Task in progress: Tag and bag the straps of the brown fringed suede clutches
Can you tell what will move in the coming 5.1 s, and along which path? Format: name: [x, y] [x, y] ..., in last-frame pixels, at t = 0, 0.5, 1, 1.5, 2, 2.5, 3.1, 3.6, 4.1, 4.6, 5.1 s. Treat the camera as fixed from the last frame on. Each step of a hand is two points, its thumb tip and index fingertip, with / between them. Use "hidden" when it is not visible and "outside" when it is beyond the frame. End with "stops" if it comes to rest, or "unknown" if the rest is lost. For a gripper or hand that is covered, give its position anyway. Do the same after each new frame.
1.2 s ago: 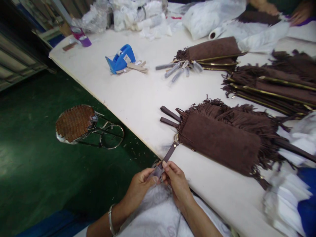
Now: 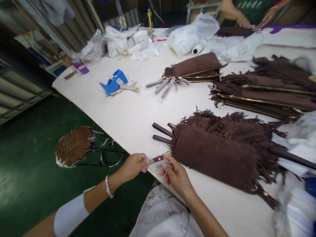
long clear plastic sleeve: [141, 167] [142, 169] [130, 169] [133, 156] [139, 157] [136, 163] [159, 161] [154, 165] [153, 165] [145, 176] [147, 178]
left hand: [150, 161]/[149, 166] [162, 159]/[163, 160] [154, 165]/[163, 151] [154, 158]/[162, 147] [162, 160]/[166, 144] [163, 159]/[161, 165] [167, 154]/[163, 162] [177, 153]/[172, 159] [177, 152]/[174, 157] [168, 151]/[167, 159] [166, 159]/[165, 160]
right hand: [164, 164]/[162, 157] [166, 160]/[163, 155] [171, 163]/[165, 157] [169, 155]/[166, 156] [171, 157]/[168, 156] [175, 158]/[171, 154] [175, 158]/[173, 159] [179, 156]/[175, 151] [178, 154]/[174, 154] [177, 154]/[176, 154] [177, 158]/[174, 152]

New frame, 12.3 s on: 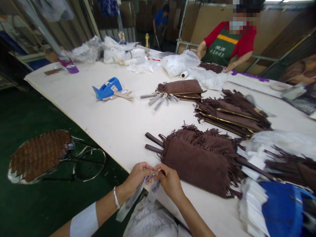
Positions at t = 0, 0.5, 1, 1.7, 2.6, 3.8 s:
long clear plastic sleeve: [133, 197] [134, 198] [138, 196] [138, 195] [142, 194] [134, 204]
left hand: [153, 173]/[153, 171] [157, 173]/[154, 172] [156, 167]/[153, 172] [156, 165]/[154, 172] [155, 167]/[153, 171] [156, 168]/[154, 172]

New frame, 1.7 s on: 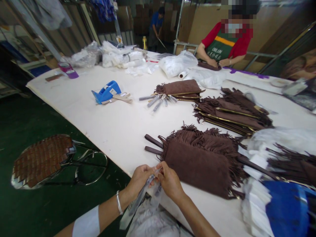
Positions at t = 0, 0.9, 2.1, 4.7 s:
long clear plastic sleeve: [138, 198] [142, 196] [134, 207] [134, 204]
left hand: [155, 167]/[154, 174] [155, 169]/[153, 173] [155, 170]/[153, 174] [150, 180]/[152, 177]
right hand: [160, 175]/[157, 170] [161, 176]/[156, 170] [159, 177]/[157, 180] [158, 176]/[157, 178]

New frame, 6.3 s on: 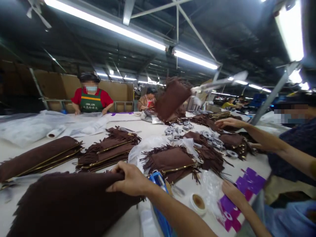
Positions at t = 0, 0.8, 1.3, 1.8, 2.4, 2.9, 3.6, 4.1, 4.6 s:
brown fringed suede clutch: hidden [95, 210] [95, 212] [88, 217] outside [83, 235] outside outside outside

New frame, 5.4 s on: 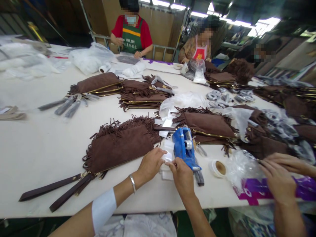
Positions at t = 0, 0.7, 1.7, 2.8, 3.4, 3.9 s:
small clear plastic sleeve: [168, 159] [171, 160] [162, 184] [76, 205] [52, 215] [63, 193]
left hand: [163, 160]/[168, 154] [165, 161]/[172, 154] [158, 154]/[163, 149] [69, 215]/[74, 214] [45, 220]/[42, 230] [59, 197]/[62, 204]
right hand: [169, 162]/[173, 167] [173, 166]/[171, 169] [173, 184]/[173, 190] [80, 198]/[88, 205] [73, 182]/[81, 190] [75, 184]/[82, 191]

